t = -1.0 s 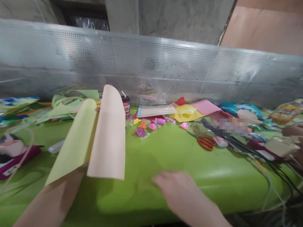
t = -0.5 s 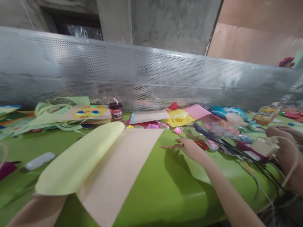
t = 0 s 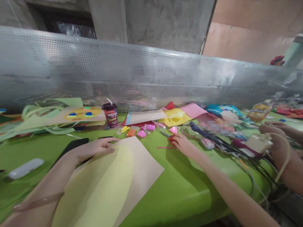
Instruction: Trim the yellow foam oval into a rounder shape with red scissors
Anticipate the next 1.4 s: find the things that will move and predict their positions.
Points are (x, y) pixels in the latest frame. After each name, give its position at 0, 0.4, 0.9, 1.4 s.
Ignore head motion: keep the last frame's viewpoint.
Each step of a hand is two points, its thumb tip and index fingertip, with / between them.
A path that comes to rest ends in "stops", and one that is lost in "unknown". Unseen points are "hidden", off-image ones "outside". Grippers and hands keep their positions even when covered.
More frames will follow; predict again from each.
yellow foam oval: (97, 189) (103, 191) (105, 188) (103, 190)
large beige sheet: (140, 170) (144, 167) (147, 168) (147, 168)
red-handled scissors: (171, 137) (160, 137) stops
thin pink stick: (166, 148) (177, 141) (188, 133) hidden
right hand: (174, 141)/(173, 141) (163, 145)/(162, 145) (192, 133)/(192, 137) (196, 137)/(195, 139)

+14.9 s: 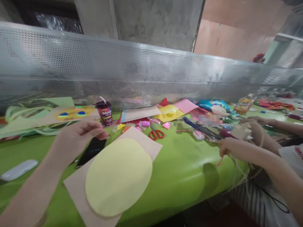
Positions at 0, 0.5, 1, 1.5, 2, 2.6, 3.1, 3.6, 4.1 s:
yellow foam oval: (119, 177) (119, 178) (122, 177) (135, 176) (127, 189) (144, 173) (147, 167) (148, 168) (142, 177)
large beige sheet: (111, 180) (111, 180) (117, 175) (129, 180) (156, 164) (149, 173) (149, 169) (149, 167) (145, 174)
short pink scrap strip: hidden (210, 154) (193, 143) (179, 135) stops
left hand: (102, 127)/(103, 128) (118, 140)/(114, 134) (119, 148)/(119, 133) (128, 143)/(127, 144) (102, 166)/(103, 167) (114, 162)/(110, 147) (130, 169)/(127, 155) (128, 171)/(129, 154) (127, 184)/(127, 164)

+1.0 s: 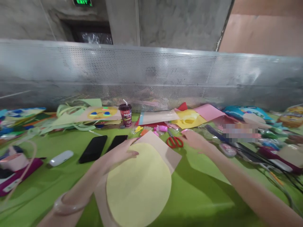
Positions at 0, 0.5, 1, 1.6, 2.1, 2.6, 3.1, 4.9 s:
yellow foam oval: (139, 184) (151, 186) (143, 198) (161, 186) (163, 178) (164, 178) (158, 188) (160, 176)
large beige sheet: (135, 183) (147, 191) (175, 178) (168, 188) (166, 182) (167, 180) (163, 187) (169, 195)
red-handled scissors: (173, 139) (173, 139) (173, 139) (173, 139) (173, 139) (173, 139) (173, 139) (186, 132)
short pink scrap strip: (223, 162) (203, 148) stops
left hand: (137, 153)/(138, 137) (146, 149)/(145, 149) (122, 169)/(122, 170) (133, 168)/(130, 152) (148, 178)/(144, 161) (146, 180)/(147, 161) (144, 195)/(145, 172) (143, 150)/(142, 148)
right hand: (180, 135)/(184, 139) (177, 136)/(177, 134) (167, 152)/(160, 149) (190, 166)/(184, 157) (183, 175)/(177, 163) (184, 173)/(177, 164) (187, 188)/(177, 173) (187, 134)/(190, 137)

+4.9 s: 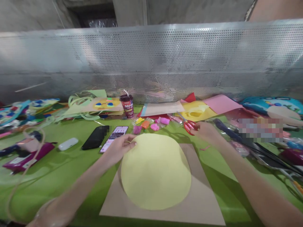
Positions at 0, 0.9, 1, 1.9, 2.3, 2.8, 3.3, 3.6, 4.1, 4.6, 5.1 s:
yellow foam oval: (155, 170) (146, 154) (145, 154) (143, 152) (143, 154) (142, 153) (141, 155) (140, 156) (140, 157) (139, 159) (139, 161)
red-handled scissors: (188, 127) (180, 137) (179, 138) (179, 138) (180, 138) (178, 137) (177, 139) (177, 141) (176, 140) (175, 141) (175, 142)
left hand: (138, 143)/(138, 140) (135, 125)/(136, 122) (134, 125)/(136, 123) (132, 124)/(133, 123) (132, 124)/(132, 123) (131, 124)/(132, 124) (131, 124)/(132, 125) (132, 125)/(133, 126) stops
right hand: (191, 129)/(194, 132) (177, 137)/(181, 140) (176, 139)/(181, 142) (178, 139)/(182, 143) (177, 138)/(184, 143) (176, 139)/(183, 144) (175, 140)/(182, 144) (175, 142)/(181, 145) (174, 142)/(179, 146) stops

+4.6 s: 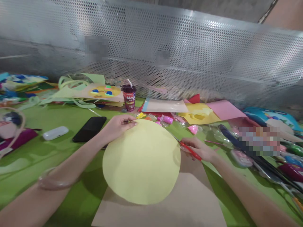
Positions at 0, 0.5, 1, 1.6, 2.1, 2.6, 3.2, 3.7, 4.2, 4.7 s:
yellow foam oval: (142, 161) (141, 163) (141, 165) (141, 167) (143, 178) (154, 181) (149, 163) stops
red-handled scissors: (186, 147) (185, 148) (185, 148) (185, 149) (179, 142) (182, 142) (187, 145) (185, 148) stops
left hand: (138, 123)/(138, 123) (139, 124)/(139, 124) (139, 126)/(140, 125) (140, 126)/(140, 126) (143, 132)/(145, 128) (145, 133)/(146, 131) (141, 128)/(139, 132) (141, 128)/(140, 130) stops
right hand: (181, 147)/(185, 151) (180, 147)/(184, 152) (179, 148)/(184, 152) (179, 149)/(184, 153) (176, 144)/(175, 146) (175, 148)/(179, 147) (183, 146)/(189, 150) (183, 152)/(183, 154) stops

